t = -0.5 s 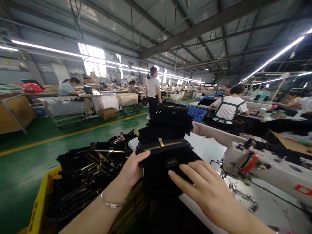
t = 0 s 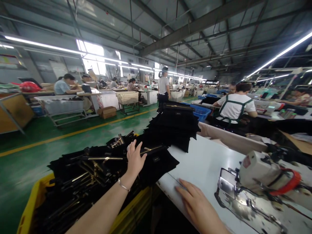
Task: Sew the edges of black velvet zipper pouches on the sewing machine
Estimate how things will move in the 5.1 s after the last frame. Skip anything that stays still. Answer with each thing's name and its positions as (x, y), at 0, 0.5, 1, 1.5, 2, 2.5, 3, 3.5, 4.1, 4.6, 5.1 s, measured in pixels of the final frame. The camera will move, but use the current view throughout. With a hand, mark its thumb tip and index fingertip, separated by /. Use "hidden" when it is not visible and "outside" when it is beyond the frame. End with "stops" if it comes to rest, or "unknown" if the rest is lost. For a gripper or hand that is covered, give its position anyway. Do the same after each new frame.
black velvet zipper pouch: (156, 162) (155, 163) (160, 156) outside hidden outside (199, 205) (208, 183) (211, 184) (212, 184) (213, 183)
left hand: (147, 154)/(144, 144) (155, 148)/(153, 146) (163, 139)/(158, 131) outside outside outside (221, 198)/(220, 199) (231, 192)/(235, 192) (232, 197)/(242, 199) (232, 197)/(242, 199) (237, 205)/(243, 199)
right hand: (189, 200)/(177, 189) (215, 229)/(207, 216) (219, 233)/(210, 221) outside unknown

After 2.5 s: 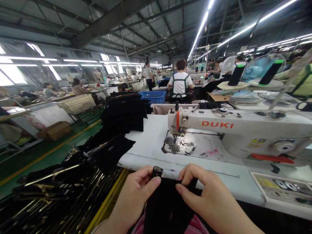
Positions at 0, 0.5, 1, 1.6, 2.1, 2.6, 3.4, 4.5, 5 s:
black velvet zipper pouch: (168, 205) (151, 162) (158, 145) (158, 144) (159, 144) (159, 143) (159, 141) stops
left hand: (161, 177)/(161, 181) (165, 149)/(166, 150) (173, 143)/(175, 142) (171, 145)/(177, 143) (172, 145)/(177, 143) (173, 148)/(177, 143) (170, 152)/(175, 150) (173, 152)/(177, 151) (173, 153)/(177, 153)
right hand: (181, 186)/(187, 190) (164, 166)/(161, 164) (176, 152)/(172, 149) (177, 151)/(172, 149) (177, 152)/(172, 150) (181, 153)/(173, 150) (178, 158)/(176, 156) stops

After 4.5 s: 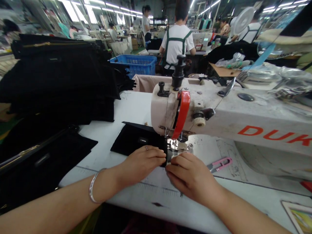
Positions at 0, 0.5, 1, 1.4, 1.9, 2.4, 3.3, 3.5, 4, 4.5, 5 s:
black velvet zipper pouch: (139, 143) (140, 143) (140, 133) (140, 126) (139, 128) (136, 159) (147, 170) (147, 170) (147, 169) (147, 162) (150, 145)
left hand: (160, 164)/(168, 162) (160, 167)/(167, 166) (161, 153)/(166, 153) (163, 142)/(166, 143) (163, 142)/(166, 143) (156, 148)/(164, 149) (153, 213)/(164, 204) (154, 210)/(163, 205) (156, 215)/(161, 215) (152, 206)/(163, 204) (155, 176)/(164, 176)
right hand: (170, 174)/(165, 172) (172, 175)/(165, 170) (171, 170)/(164, 158) (170, 169)/(163, 157) (171, 169)/(164, 158) (172, 169)/(162, 157) (171, 222)/(163, 216) (171, 223)/(163, 219) (172, 222)/(166, 217) (167, 210)/(160, 203) (169, 186)/(160, 177)

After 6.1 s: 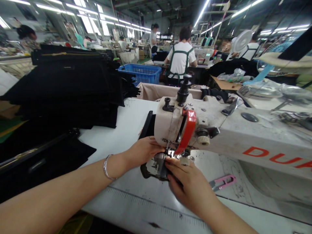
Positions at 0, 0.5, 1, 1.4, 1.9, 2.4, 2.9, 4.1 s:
black velvet zipper pouch: (150, 130) (148, 131) (141, 142) (137, 172) (139, 167) (140, 159) (141, 147) (142, 141)
left hand: (163, 150)/(166, 153) (163, 152)/(167, 154) (163, 171)/(163, 161) (164, 199)/(170, 186) (162, 190)/(167, 178) (163, 183)/(168, 176) (163, 167)/(167, 162) (165, 156)/(166, 157)
right hand: (172, 175)/(164, 164) (173, 174)/(164, 167) (173, 176)/(165, 169) (175, 180)/(164, 176) (181, 180)/(168, 178) (177, 180)/(165, 169) (178, 173)/(169, 162) (174, 168)/(167, 159)

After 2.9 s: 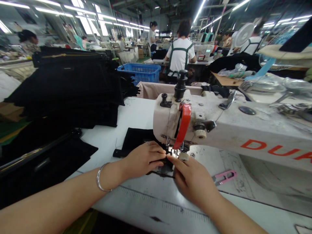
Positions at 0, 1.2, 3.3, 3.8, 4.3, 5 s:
left hand: (164, 164)/(167, 158) (165, 153)/(167, 154) unknown

